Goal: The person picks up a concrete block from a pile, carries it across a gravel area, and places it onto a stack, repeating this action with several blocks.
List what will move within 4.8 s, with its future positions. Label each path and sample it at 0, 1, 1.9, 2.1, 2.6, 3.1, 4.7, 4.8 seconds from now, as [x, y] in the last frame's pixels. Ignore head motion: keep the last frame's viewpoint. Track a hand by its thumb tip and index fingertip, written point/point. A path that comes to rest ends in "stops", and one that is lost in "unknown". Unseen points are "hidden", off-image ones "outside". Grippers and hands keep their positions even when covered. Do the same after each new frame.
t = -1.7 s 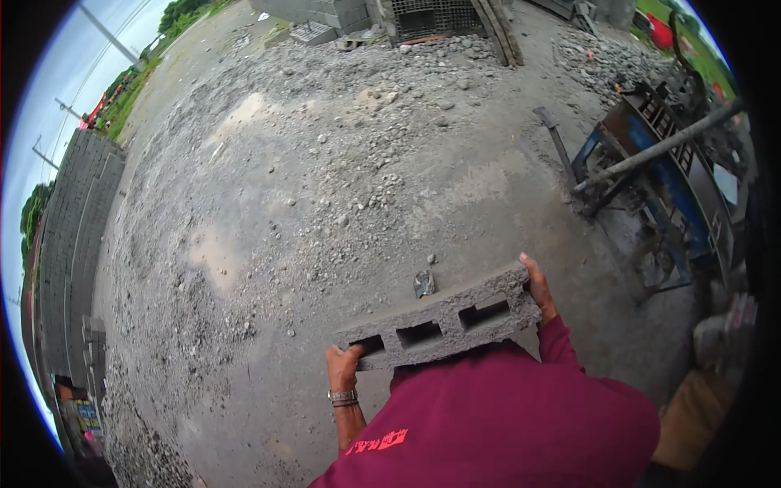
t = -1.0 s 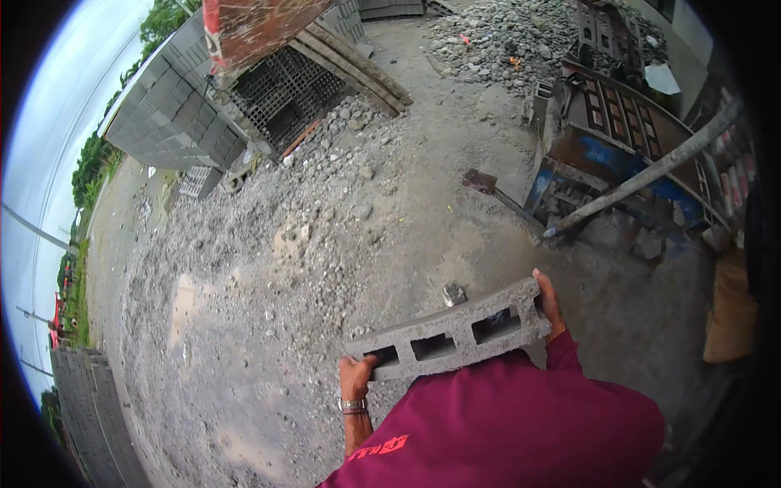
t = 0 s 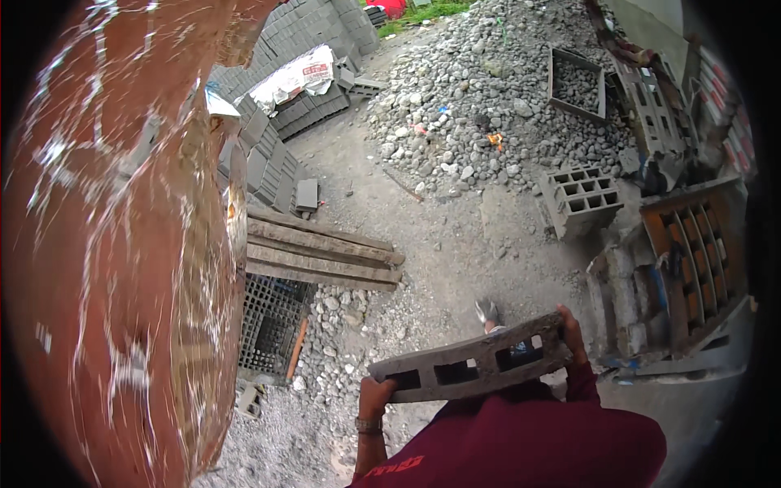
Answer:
gray three-hole concrete block: [470, 364] [353, 145] [303, 108] [298, 101] [279, 99] [249, 120] [186, 161] [186, 162]
left hand: [393, 382]/[392, 383] [321, 161]/[323, 163] [286, 119]/[286, 120] [282, 114]/[283, 115] [271, 111]/[271, 113] [247, 130]/[247, 131] [197, 145]/[198, 145] [195, 146]/[196, 145]
right hand: [561, 306]/[547, 313] [395, 111]/[391, 118] [324, 87]/[324, 92] [313, 80]/[312, 84] [287, 83]/[287, 86] [252, 111]/[253, 113] [170, 167]/[174, 170] [170, 167]/[173, 171]

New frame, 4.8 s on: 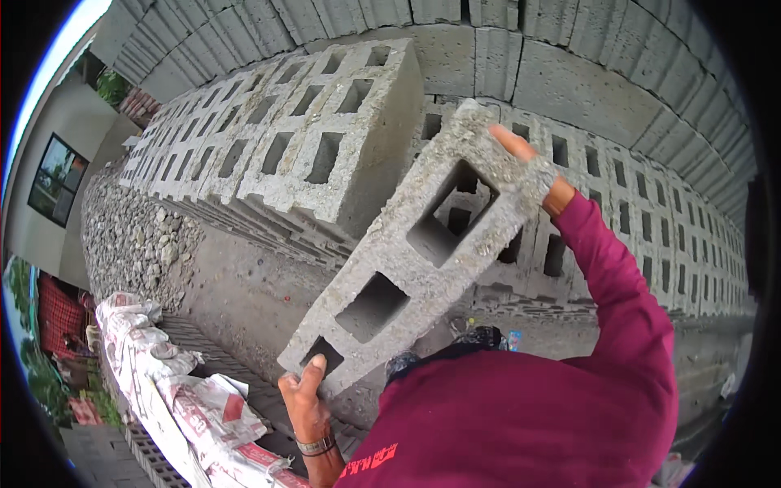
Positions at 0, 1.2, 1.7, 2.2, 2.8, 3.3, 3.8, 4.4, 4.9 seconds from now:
gray three-hole concrete block: [412, 259] [396, 188] [403, 154] [417, 136] [481, 129] [426, 154] hidden hidden hidden
left hand: [308, 362]/[309, 370] [387, 350]/[306, 317] [425, 290]/[305, 263] [450, 240]/[326, 232] [371, 292]/[310, 243] [298, 361]/[302, 364] [220, 321]/[226, 323] [166, 329]/[170, 333] [141, 244]/[145, 248]
right hand: [488, 125]/[468, 137] [478, 59]/[456, 79] [467, 45]/[444, 50] [470, 32]/[447, 40] [499, 31]/[480, 38] [480, 260]/[465, 296] [279, 284]/[289, 285] [166, 271]/[173, 271] [186, 215]/[191, 216]

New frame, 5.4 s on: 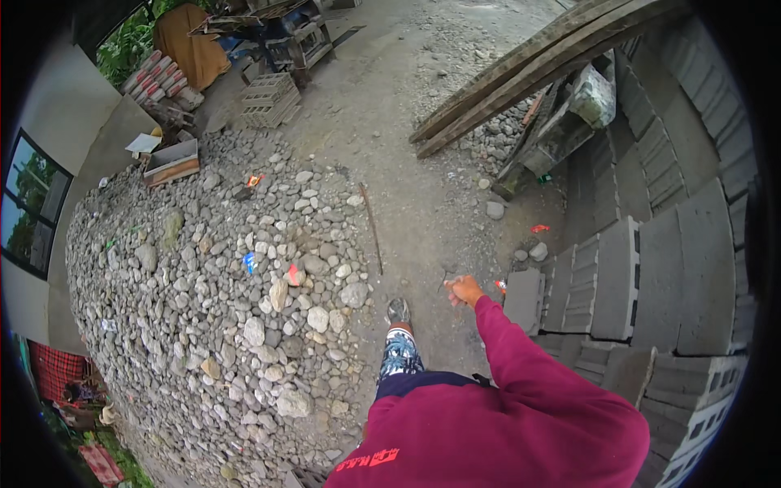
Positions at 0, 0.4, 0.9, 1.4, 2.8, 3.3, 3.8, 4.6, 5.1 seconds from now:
left hand: [372, 406]/[378, 408] [324, 236]/[326, 241] [344, 126]/[345, 132] [337, 95]/[340, 97] [346, 13]/[347, 13] outside outside outside [338, 2]/[335, 3]
right hand: [446, 283]/[450, 289] [482, 209]/[483, 216] [454, 135]/[457, 141] [416, 36]/[419, 40] outside outside outside outside outside

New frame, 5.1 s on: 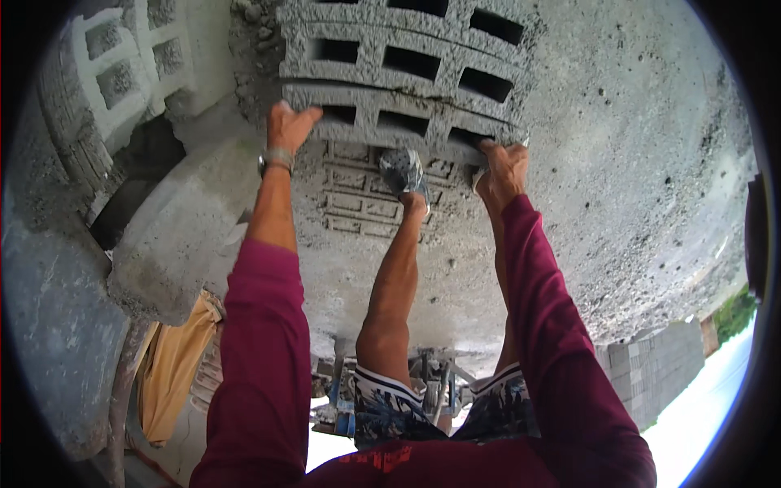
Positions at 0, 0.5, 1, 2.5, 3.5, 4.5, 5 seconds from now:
gray three-hole concrete block: [403, 122] [457, 205] [505, 132] [507, 449] [524, 440] [503, 430] [481, 430]
left hand: [318, 108]/[296, 117] [349, 214]/[325, 236] [367, 150]/[351, 164] [529, 447]/[526, 451] [553, 437]/[557, 438] [520, 431]/[521, 427] [495, 431]/[497, 430]
right hand: [485, 145]/[507, 162] [564, 227]/[569, 238] [612, 168]/[626, 186] [505, 450]/[501, 443] [487, 445]/[491, 440] [478, 432]/[481, 428] [459, 432]/[461, 428]

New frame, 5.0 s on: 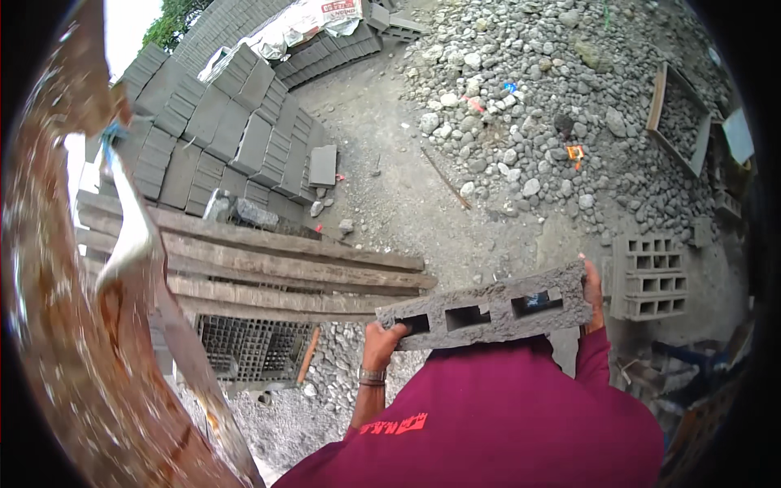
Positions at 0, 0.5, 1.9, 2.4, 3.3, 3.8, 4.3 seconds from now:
gray three-hole concrete block: [482, 311] [411, 151] [304, 41] [269, 59] [223, 90] [201, 108] [182, 119]
left hand: [403, 323]/[400, 329] [352, 167]/[348, 173] [287, 55]/[285, 58] [261, 66]/[262, 67] [215, 96]/[215, 96] [202, 105]/[203, 103] [191, 101]/[193, 100]
right hand: [583, 258]/[565, 257] [468, 93]/[458, 100] [311, 13]/[313, 16] [263, 42]/[266, 45] [217, 76]/[218, 78] [186, 107]/[189, 105] [162, 125]/[166, 127]

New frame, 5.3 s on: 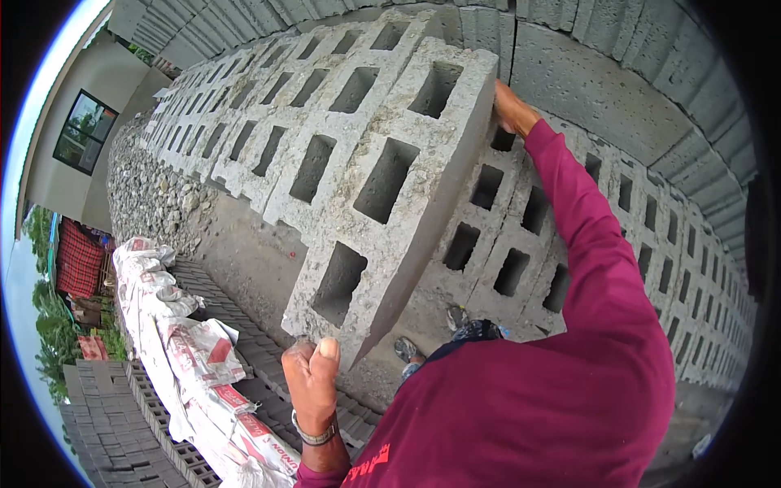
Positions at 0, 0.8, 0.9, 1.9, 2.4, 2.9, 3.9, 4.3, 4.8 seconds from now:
gray three-hole concrete block: [390, 201] [397, 178] [406, 153] [484, 128] [484, 128] [484, 128] hidden hidden hidden
left hand: [332, 343]/[316, 374] [389, 340]/[288, 289] [401, 320]/[295, 273] [282, 322]/[271, 295] [274, 321]/[274, 309] [293, 328]/[300, 327] [171, 249]/[177, 250] [167, 222]/[171, 224] [179, 215]/[180, 218]
right hand: [478, 69]/[466, 81] [500, 54]/[475, 56] [504, 38]/[480, 40] [548, 139]/[527, 118] [462, 208]/[469, 162] [230, 295]/[230, 275] [167, 236]/[174, 230] [165, 199]/[171, 199] [185, 154]/[188, 155]

